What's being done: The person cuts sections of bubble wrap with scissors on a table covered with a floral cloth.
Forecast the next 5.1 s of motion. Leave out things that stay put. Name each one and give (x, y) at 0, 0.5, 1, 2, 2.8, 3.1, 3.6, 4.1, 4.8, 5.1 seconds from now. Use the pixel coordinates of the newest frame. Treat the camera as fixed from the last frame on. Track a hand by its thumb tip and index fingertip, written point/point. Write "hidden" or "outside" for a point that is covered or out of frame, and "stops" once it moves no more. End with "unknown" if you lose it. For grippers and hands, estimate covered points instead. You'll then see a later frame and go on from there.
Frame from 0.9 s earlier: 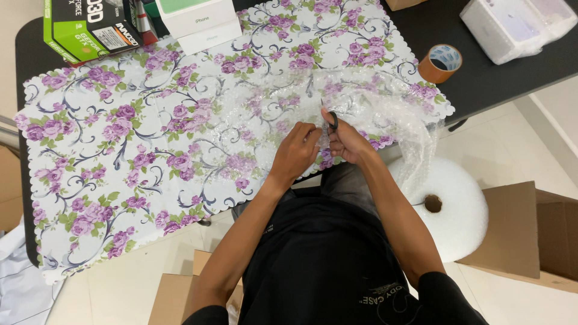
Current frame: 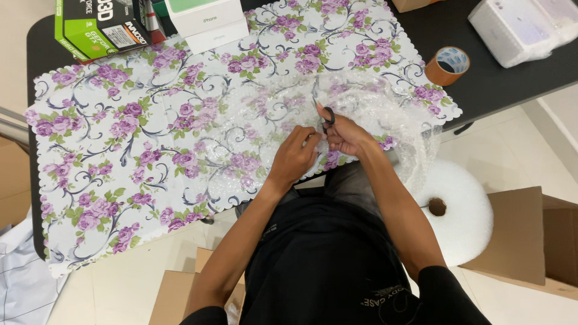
left hand: (316, 139)/(320, 137) (319, 144)/(315, 117) (307, 131)/(308, 113) (311, 133)/(311, 130) (311, 79)/(296, 62) (311, 89)/(301, 70) (309, 110)/(306, 91) (315, 96)/(316, 99) (322, 131)/(314, 103) (315, 130)/(305, 108)
right hand: (317, 104)/(325, 125) (317, 110)/(325, 130) (326, 111)/(322, 141) (311, 106)/(316, 127) (309, 119)/(315, 139) (315, 113)/(317, 135) (317, 98)/(319, 123) (314, 118)/(313, 137) stops

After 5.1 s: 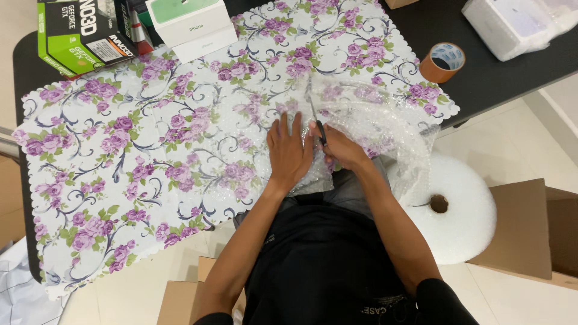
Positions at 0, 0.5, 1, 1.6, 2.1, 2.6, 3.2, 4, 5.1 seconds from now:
black-handled scissors: (318, 122) (317, 133) (316, 126) (314, 125) (315, 134) (318, 135) (314, 127) (323, 127) (327, 124)
clear bubble wrap sheet: (323, 129) (322, 137) (320, 134) (316, 135) (314, 145) (314, 147) (310, 147) (308, 144) (311, 154)
left hand: (311, 134)/(300, 113) (309, 75)/(298, 68) (301, 86)/(313, 68) (299, 75)/(300, 59) (292, 104)/(313, 95) (292, 117)/(317, 86) (294, 119)/(317, 85) (294, 116)/(317, 78) (303, 129)/(326, 84)
right hand: (310, 123)/(314, 139) (306, 138)/(318, 160) (313, 130)/(313, 143) (327, 130)/(322, 123) (322, 133)/(318, 137) (315, 140)/(305, 127) (308, 125)/(308, 129) (322, 129)/(317, 123) (324, 131)/(322, 117)

